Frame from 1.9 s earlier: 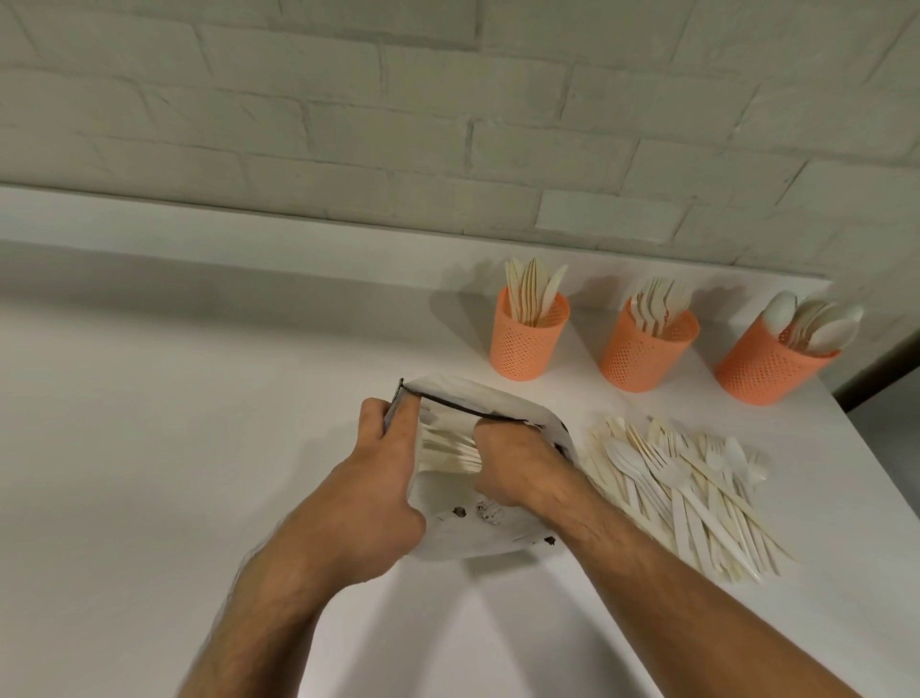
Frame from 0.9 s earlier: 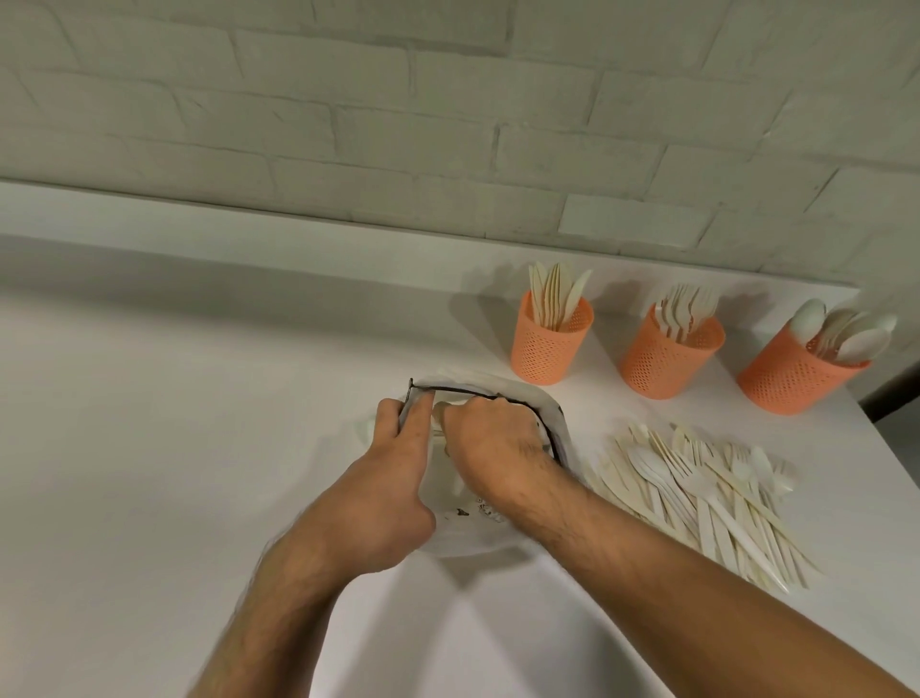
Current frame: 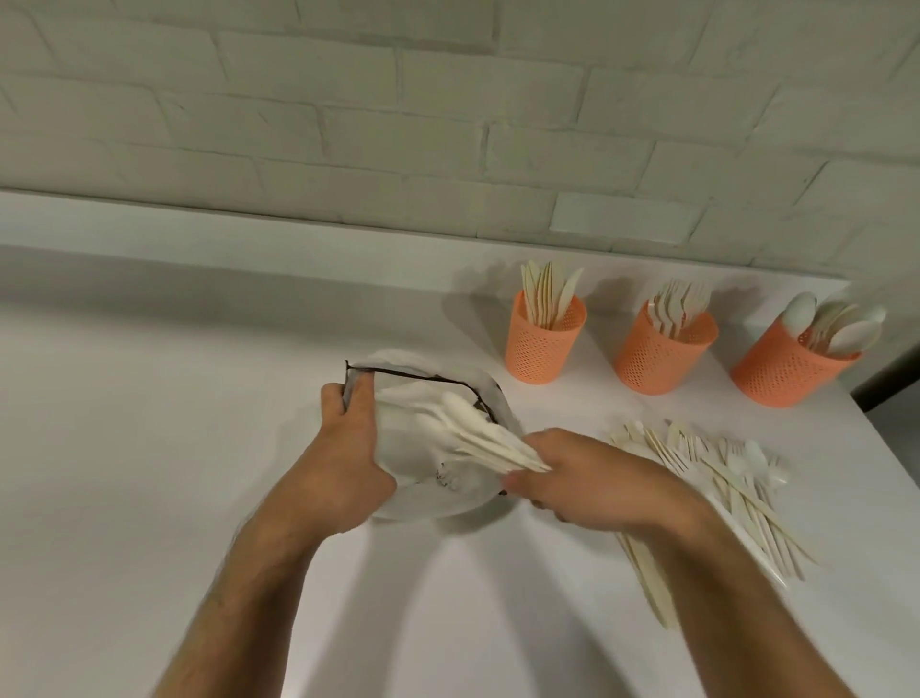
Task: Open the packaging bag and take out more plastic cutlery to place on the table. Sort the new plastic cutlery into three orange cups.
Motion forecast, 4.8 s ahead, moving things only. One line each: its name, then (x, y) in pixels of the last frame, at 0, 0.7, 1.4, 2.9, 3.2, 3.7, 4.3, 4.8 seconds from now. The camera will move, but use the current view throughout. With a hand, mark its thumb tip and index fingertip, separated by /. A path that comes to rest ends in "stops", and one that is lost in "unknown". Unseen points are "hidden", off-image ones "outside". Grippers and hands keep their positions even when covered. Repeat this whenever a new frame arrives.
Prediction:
clear plastic zip bag: (424, 443) (497, 451) (410, 386) (387, 422) stops
handful of white plastic cutlery: (489, 439) (679, 483) hidden hidden hidden hidden hidden hidden
pile of white plastic cutlery: (719, 486) (719, 486) (719, 486) (687, 505) (690, 495) (672, 495) (667, 492) (724, 499)
left hand: (381, 470)/(385, 370) (481, 439)/(475, 410) (351, 433)/(349, 411) (650, 499)/(629, 556) (674, 490)/(621, 487) (640, 519)/(608, 495) (603, 515)/(600, 506) (589, 512)/(588, 508)
right hand: (499, 476)/(512, 490) (646, 516)/(704, 515) (513, 409)/(486, 361) (709, 498)/(722, 511) (670, 505)/(713, 515) (693, 514)/(731, 509) (691, 517)/(706, 515) (644, 502)/(675, 498)

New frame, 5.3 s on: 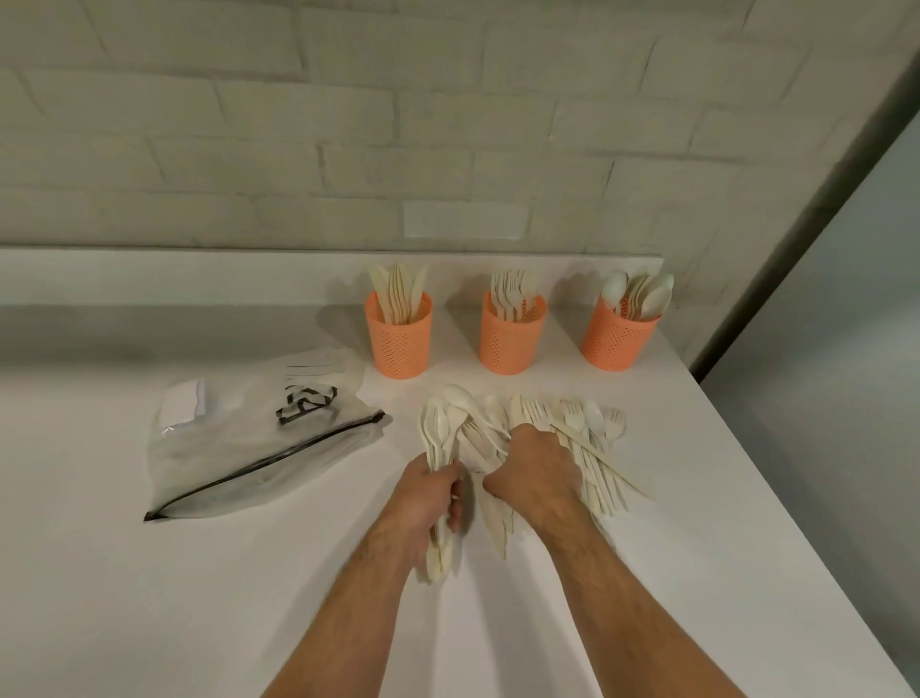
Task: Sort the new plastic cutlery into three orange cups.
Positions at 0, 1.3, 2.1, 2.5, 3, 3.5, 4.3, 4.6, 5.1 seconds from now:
bundle of plastic cutlery with spoons: (438, 468) (353, 447) (334, 437) (338, 438) (335, 405) (355, 431) (347, 429) (343, 429) (359, 432)
bunch of mixed plastic cutlery: (486, 439) (442, 434) (405, 430) (412, 413) (440, 403) (440, 411) (433, 413) (440, 411) (409, 410)
left hand: (456, 468)/(465, 476) (388, 443)/(390, 436) (379, 440)/(390, 434) (371, 430)/(391, 428) (355, 413)/(361, 411) (378, 426)/(378, 422) (378, 426)/(368, 407) (387, 423)/(390, 410) (397, 415)/(408, 397)
right hand: (492, 477)/(510, 454) (426, 493)/(426, 465) (368, 478)/(374, 423) (384, 445)/(384, 421) (410, 428)/(411, 419) (386, 431)/(402, 416) (388, 430)/(404, 423) (393, 427)/(404, 417) (386, 394)/(381, 400)

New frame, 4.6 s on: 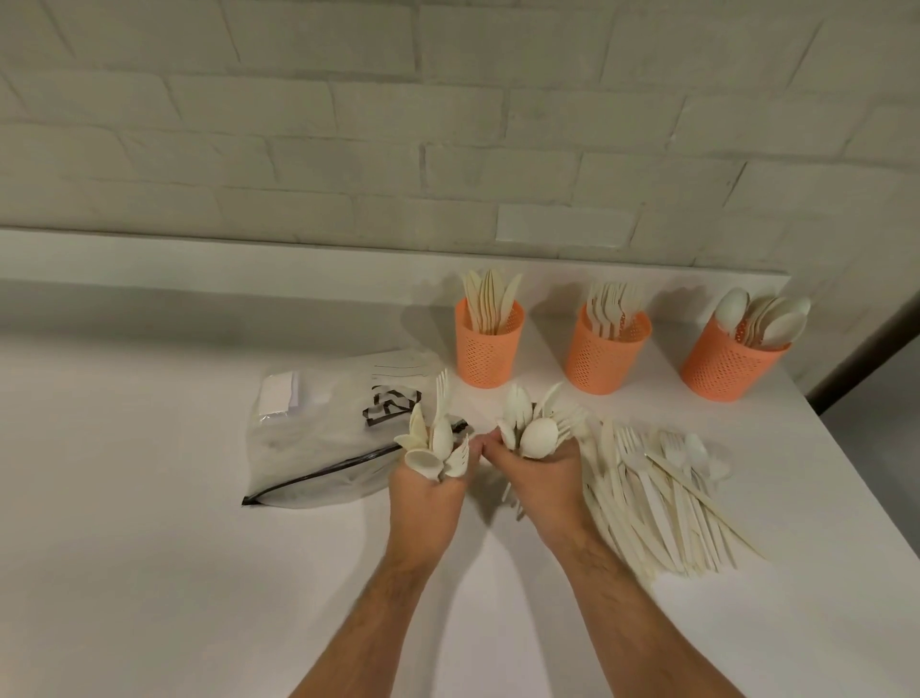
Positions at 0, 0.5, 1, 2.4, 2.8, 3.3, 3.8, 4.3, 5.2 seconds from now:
bundle of plastic cutlery with spoons: (436, 443) (449, 447) (463, 444) (511, 408) (525, 411) (530, 423) (535, 429) (526, 437) (473, 411)
bunch of mixed plastic cutlery: (532, 432) (501, 429) hidden hidden hidden hidden hidden hidden hidden
few white plastic knives: hidden hidden hidden hidden hidden hidden hidden (535, 392) (545, 232)
left hand: (478, 440)/(485, 429) (490, 433)/(500, 415) (505, 452)/(510, 425) (512, 424)/(496, 387) (527, 427)/(504, 394) (528, 436)/(506, 399) (530, 450)/(515, 408) (527, 460)/(509, 420) (493, 429)/(491, 418)
right hand: (482, 444)/(492, 434) (479, 411)/(472, 415) (482, 402)/(496, 409) (538, 400)/(503, 364) (563, 393)/(519, 365) (562, 421)/(543, 398) (559, 410)/(543, 408) (543, 398)/(534, 384) (586, 191)/(583, 162)

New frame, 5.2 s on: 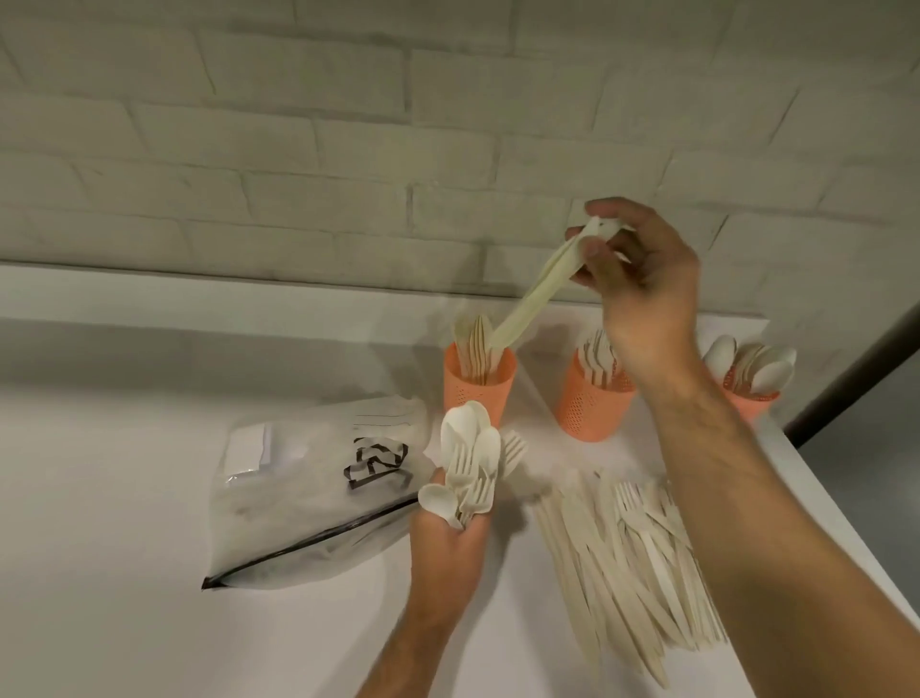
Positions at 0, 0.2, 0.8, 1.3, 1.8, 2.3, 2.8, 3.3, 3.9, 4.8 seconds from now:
bundle of plastic cutlery with spoons: (467, 472) (454, 478) (435, 470) (471, 472) (485, 470) (495, 463) (497, 454) (493, 454) (527, 460) (526, 468)
few white plastic knives: (546, 288) (509, 319) (510, 349) stops
few white plastic forks: hidden hidden (477, 455) (529, 484) (552, 484) (568, 478) (601, 413) (620, 348) (637, 346) hidden
few white plastic forks: hidden hidden hidden hidden hidden hidden hidden hidden (554, 439) (586, 445)
left hand: (489, 492)/(487, 481) (477, 500)/(475, 496) (473, 485)/(480, 500) (514, 487)/(513, 476) (528, 482)/(530, 463) (550, 490)/(534, 457) (547, 472)/(544, 462) (535, 478)/(531, 481) (557, 488)/(557, 489) (567, 498)/(558, 502)
right hand: (590, 249)/(587, 219) (533, 278)/(522, 255) (508, 426)/(479, 389) (527, 449)/(523, 420) (546, 447)/(542, 402) (566, 445)/(554, 431) (611, 380)/(603, 359) (625, 327)/(623, 310) (559, 460)/(515, 407) (576, 408)/(564, 387)

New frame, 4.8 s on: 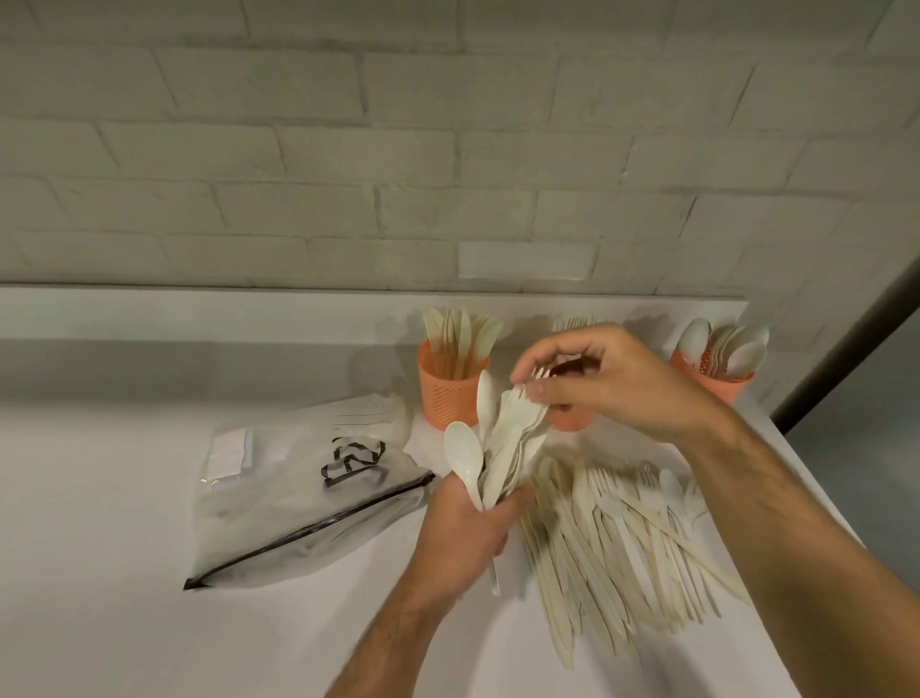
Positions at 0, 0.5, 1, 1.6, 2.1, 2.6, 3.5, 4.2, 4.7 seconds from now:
bundle of plastic cutlery with spoons: (489, 458) (501, 457) (484, 441) (479, 440) (481, 446) (490, 455) (504, 457) (505, 454) (507, 450)
few white plastic forks: (515, 429) (560, 357) (598, 345) (607, 348) stops
left hand: (530, 486)/(520, 489) (540, 490)/(534, 495) (519, 463)/(519, 484) (507, 454)/(517, 476) (510, 465)/(528, 484) (514, 464)/(538, 460) (539, 476)/(536, 467) (543, 477)/(533, 464) (545, 482)/(542, 478)
right hand: (526, 396)/(513, 376) (584, 311)/(585, 284) (584, 325)/(582, 305) (540, 374)/(520, 363) (504, 396)/(487, 382) (512, 430)/(503, 408) (503, 422)/(515, 421) (486, 469)/(498, 435) (499, 450)/(499, 413)

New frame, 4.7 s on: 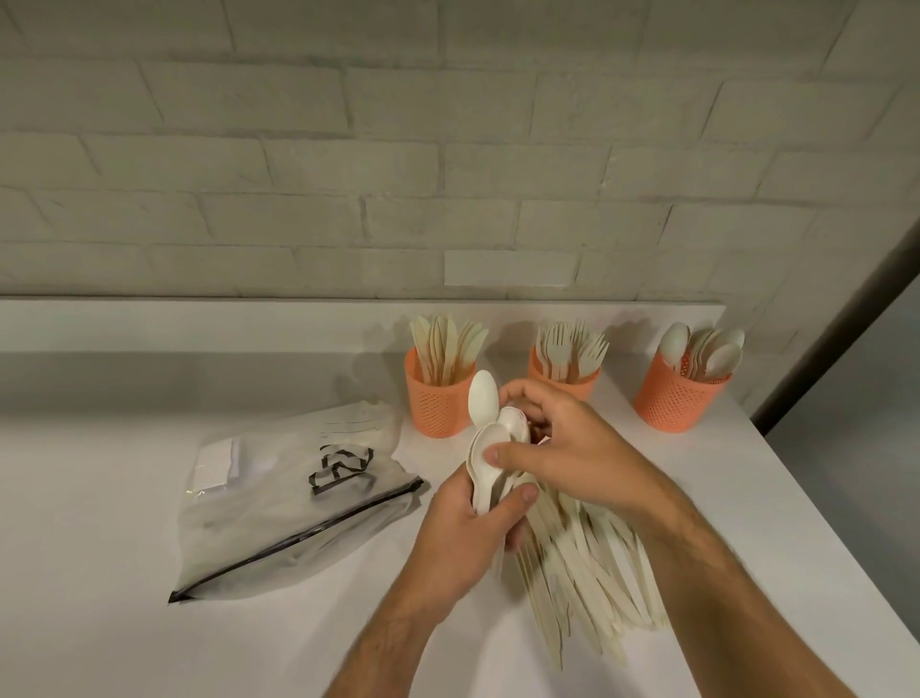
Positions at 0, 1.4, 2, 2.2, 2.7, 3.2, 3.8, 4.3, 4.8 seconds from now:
pile of white plastic cutlery: (586, 561) (586, 561) (586, 561) (586, 561) (586, 561) (586, 561) (586, 561) (607, 550) (609, 552)
bundle of plastic cutlery with spoons: (493, 453) (507, 464) (514, 456) (522, 449) (565, 450) (733, 318) (707, 341) (706, 359) (706, 359)
left hand: (530, 484)/(527, 481) (488, 471)/(489, 469) (513, 480)/(513, 467) (516, 485)/(515, 459) (570, 475)/(557, 493) (479, 495)/(497, 477) (483, 493)/(499, 484) (560, 532)/(528, 558) (578, 546)/(536, 525)
right hand: (484, 454)/(484, 417) (489, 438)/(488, 421) (520, 388)/(501, 421) (489, 435)/(498, 438) (561, 424)/(554, 416) (758, 275)/(751, 276) (706, 322)/(716, 309) (686, 544)/(682, 517) (610, 539)/(655, 544)

